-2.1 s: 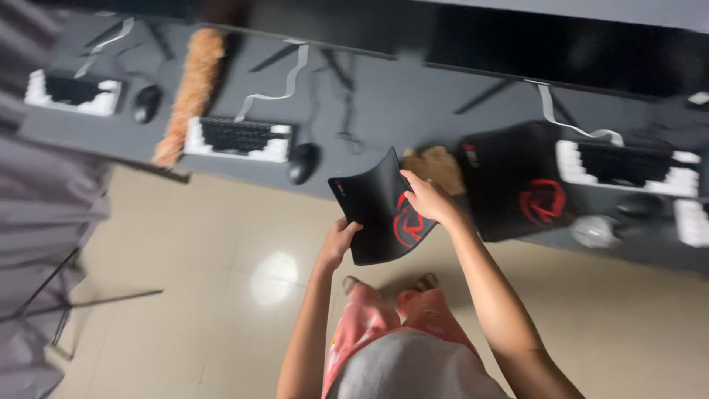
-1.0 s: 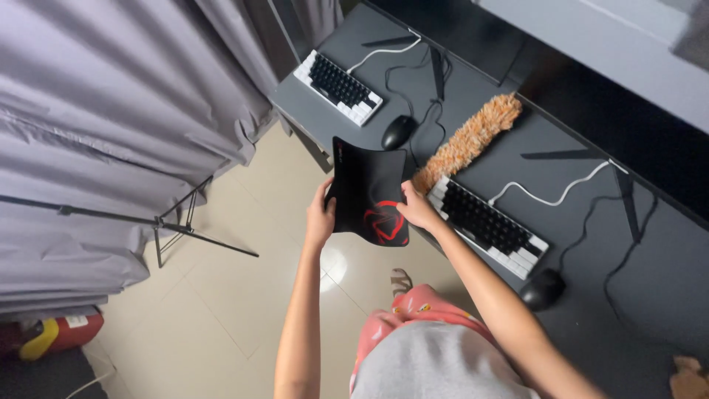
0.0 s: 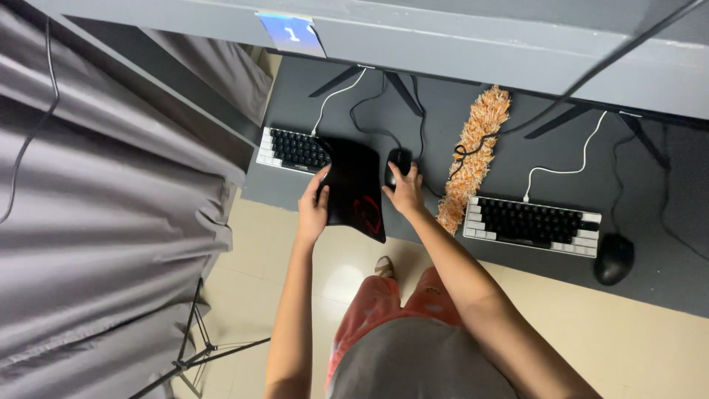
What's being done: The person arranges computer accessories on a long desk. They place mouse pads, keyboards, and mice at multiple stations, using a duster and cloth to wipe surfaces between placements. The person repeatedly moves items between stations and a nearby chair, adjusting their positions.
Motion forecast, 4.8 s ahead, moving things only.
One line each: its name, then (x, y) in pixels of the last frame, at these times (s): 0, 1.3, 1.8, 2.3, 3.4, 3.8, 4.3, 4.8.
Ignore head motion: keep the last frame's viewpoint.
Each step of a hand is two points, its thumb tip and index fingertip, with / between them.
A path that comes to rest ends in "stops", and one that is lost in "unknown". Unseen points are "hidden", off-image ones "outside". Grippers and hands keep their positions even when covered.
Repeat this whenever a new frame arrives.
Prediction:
black mouse pad with red logo: (354, 186) (424, 194) (439, 188) (451, 188) (457, 214) (444, 215) (425, 205) (319, 221)
black wired mouse: (398, 166) (433, 191) stops
left hand: (327, 187)/(327, 166) (373, 208)/(368, 185) (393, 207)/(380, 181) (389, 223)/(389, 197) (383, 231)/(382, 212) (379, 229)/(376, 216) (371, 227)/(369, 211) (382, 232)/(385, 222)
right hand: (384, 188)/(390, 161) (434, 195)/(439, 194) (460, 187)/(463, 183) (457, 199)/(476, 180) (454, 211)/(459, 184) (448, 209)/(453, 183) (440, 215)/(442, 192) (402, 223)/(405, 205)

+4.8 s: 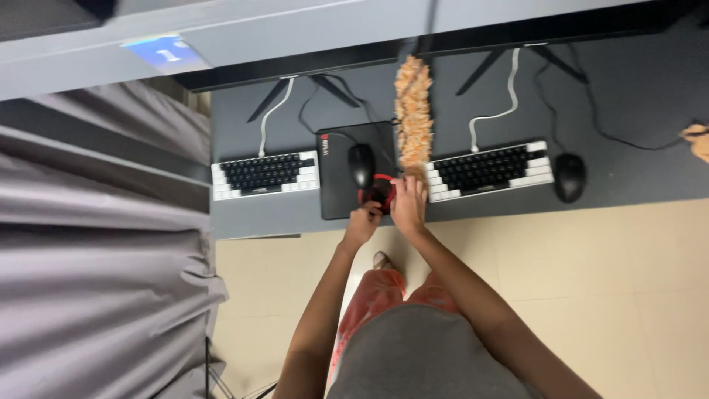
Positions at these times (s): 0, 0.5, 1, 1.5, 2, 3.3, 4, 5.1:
black mouse pad with red logo: hidden (704, 239) (704, 239) (704, 239) (704, 239) (704, 239) (588, 181) (556, 271)
tan cloth: (697, 142) (697, 142) (697, 142) (697, 142) (638, 272) outside outside outside
clear spray bottle with black nozzle: hidden hidden outside outside outside (690, 239) (665, 223) (665, 223)
left hand: (379, 214)/(379, 205) (391, 209)/(387, 190) (444, 235)/(449, 219) (484, 242)/(496, 219) (476, 229)/(487, 212) (609, 239)/(621, 209) (474, 205)/(452, 190) (423, 231)/(422, 234)
right hand: (395, 199)/(393, 181) (394, 202)/(395, 183) (450, 231)/(455, 216) (505, 254)/(511, 242) (519, 240)/(521, 229) (606, 225)/(642, 211) (523, 196)/(540, 169) (443, 199)/(441, 188)

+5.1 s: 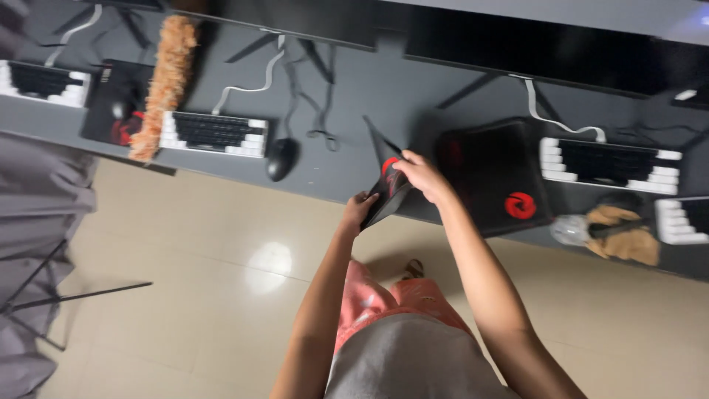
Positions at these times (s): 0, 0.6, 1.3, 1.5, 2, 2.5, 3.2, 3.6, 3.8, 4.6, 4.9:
black mouse pad with red logo: (385, 175) (345, 152) (262, 169) (262, 169) (262, 169) (262, 169) (262, 169) (262, 169) (262, 169) (436, 167) (411, 163)
black wired mouse: (281, 158) (281, 158) (281, 158) (281, 158) (281, 158) (281, 158) (281, 158) (281, 158) (281, 158) (381, 168) (387, 164)
black and white keyboard: (215, 134) (215, 134) (215, 134) (215, 134) (286, 162) (291, 156) (321, 136) (336, 134) (338, 134) (306, 130) (306, 130)
orange fluffy duster: (164, 89) (164, 89) (164, 89) (164, 89) (216, 101) (218, 97) (241, 102) stops
left hand: (377, 194)/(377, 198) (349, 181)/(339, 161) (292, 187)/(294, 181) (280, 185)/(274, 176) (283, 185)/(263, 170) (266, 181)/(260, 170) (324, 176)/(311, 152) (333, 176)/(320, 152) (354, 177)/(344, 151) (396, 208)/(395, 169) (400, 192)/(387, 156)
right hand: (394, 161)/(399, 153) (407, 183)/(415, 180) (322, 192)/(320, 173) (320, 192)/(317, 159) (331, 193)/(324, 144) (338, 191)/(335, 143) (350, 172)/(349, 123) (354, 171)/(358, 120) (365, 167)/(377, 123) (461, 205)/(487, 194) (437, 197)/(443, 186)

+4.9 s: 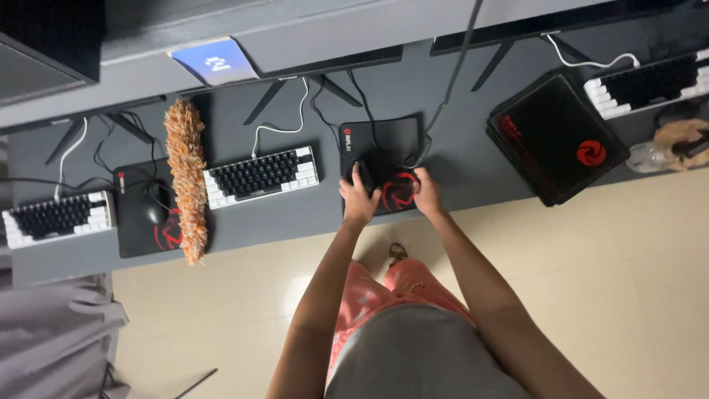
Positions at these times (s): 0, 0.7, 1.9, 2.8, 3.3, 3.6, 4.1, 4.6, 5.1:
black mouse pad with red logo: (382, 165) (362, 170) (379, 171) (385, 162) (404, 155) (404, 155) (404, 155) (404, 161) (404, 167)
black wired mouse: (361, 177) (353, 179) (378, 176) (398, 165) stops
black and white keyboard: (260, 177) (260, 177) (260, 177) (260, 177) (295, 167) (305, 163) (311, 163) (302, 167) (302, 167)
left hand: (379, 191)/(354, 162) (373, 192)/(348, 165) (381, 206)/(364, 173) (356, 209)/(352, 199) (302, 195)/(276, 193) (293, 193)/(267, 191) (298, 196)/(272, 190) (373, 203)/(371, 198) (374, 211)/(370, 203)
right hand: (414, 180)/(415, 168) (400, 178)/(397, 163) (415, 186)/(421, 165) (427, 180)/(427, 159) (354, 174)/(358, 152) (352, 171)/(365, 151) (360, 172)/(366, 155) (449, 184)/(453, 172) (448, 197)/(451, 187)

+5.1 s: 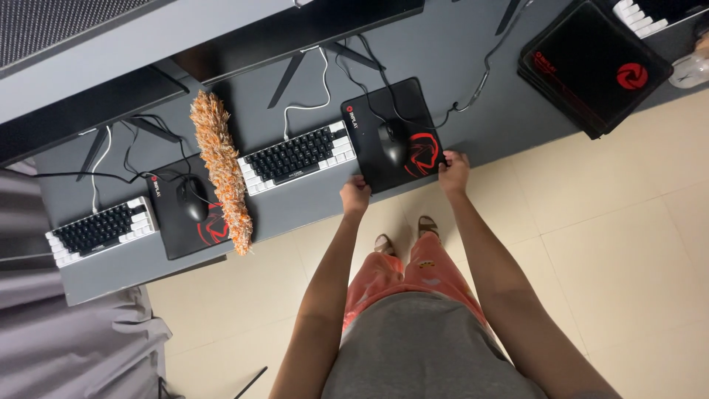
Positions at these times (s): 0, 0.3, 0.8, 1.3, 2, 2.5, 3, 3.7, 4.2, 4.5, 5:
black mouse pad with red logo: (392, 135) (391, 135) (295, 152) stops
orange fluffy duster: (222, 172) (222, 172) (222, 172) (222, 172) (129, 155) (126, 197) (253, 249) (296, 178) (332, 84) (346, 72) (371, 57)
left hand: (366, 185)/(362, 177) (364, 188)/(359, 179) (343, 194)/(337, 185) (285, 203)/(282, 194) (220, 210)/(211, 201) (318, 248)/(313, 242) (406, 271)/(402, 259) (396, 199)/(394, 187) (380, 150)/(371, 149) (367, 157)/(359, 145) (429, 139)/(426, 130)
right hand: (442, 162)/(444, 152) (429, 172)/(433, 152) (358, 180)/(348, 166) (296, 203)/(283, 191) (225, 198)/(229, 197) (297, 224)/(294, 210) (379, 241)/(377, 235) (380, 171)/(383, 169) (364, 137)/(361, 132) (366, 147)/(362, 136) (441, 123)/(438, 108)

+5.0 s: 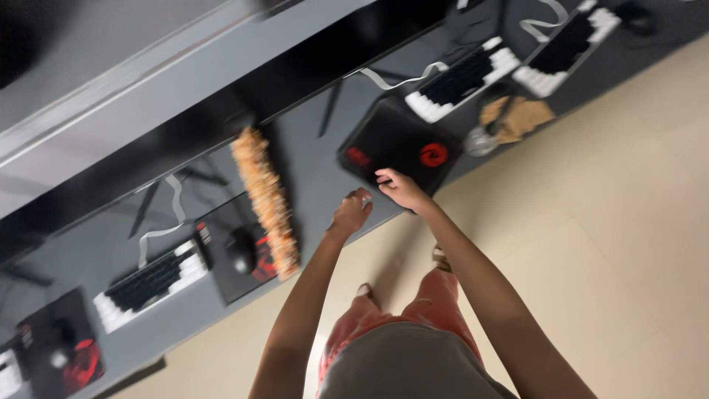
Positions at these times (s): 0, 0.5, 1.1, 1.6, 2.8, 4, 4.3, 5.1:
tan cloth: (517, 116) (517, 116) (444, 143) (332, 144) outside (101, 332) (56, 330) (56, 330)
clear spray bottle with black nozzle: (481, 140) (416, 171) (400, 171) (333, 177) (189, 296) hidden hidden (122, 318)
stack of black mouse pads: (399, 150) (399, 150) (399, 150) (399, 150) (399, 150) (399, 150) (399, 150) (320, 181)
left hand: (371, 205)/(367, 196) (417, 185)/(406, 159) (399, 169)/(387, 163) (332, 176)/(322, 180) (187, 296)/(171, 295) (193, 308)/(192, 309) (183, 297)/(181, 300) (338, 221)/(322, 221)
right hand: (380, 187)/(376, 174) (427, 184)/(430, 172) (419, 187)/(413, 170) (352, 164)/(355, 149) (131, 300)/(97, 306) (185, 279)/(170, 263) (208, 284)/(187, 266) (380, 179)/(386, 159)

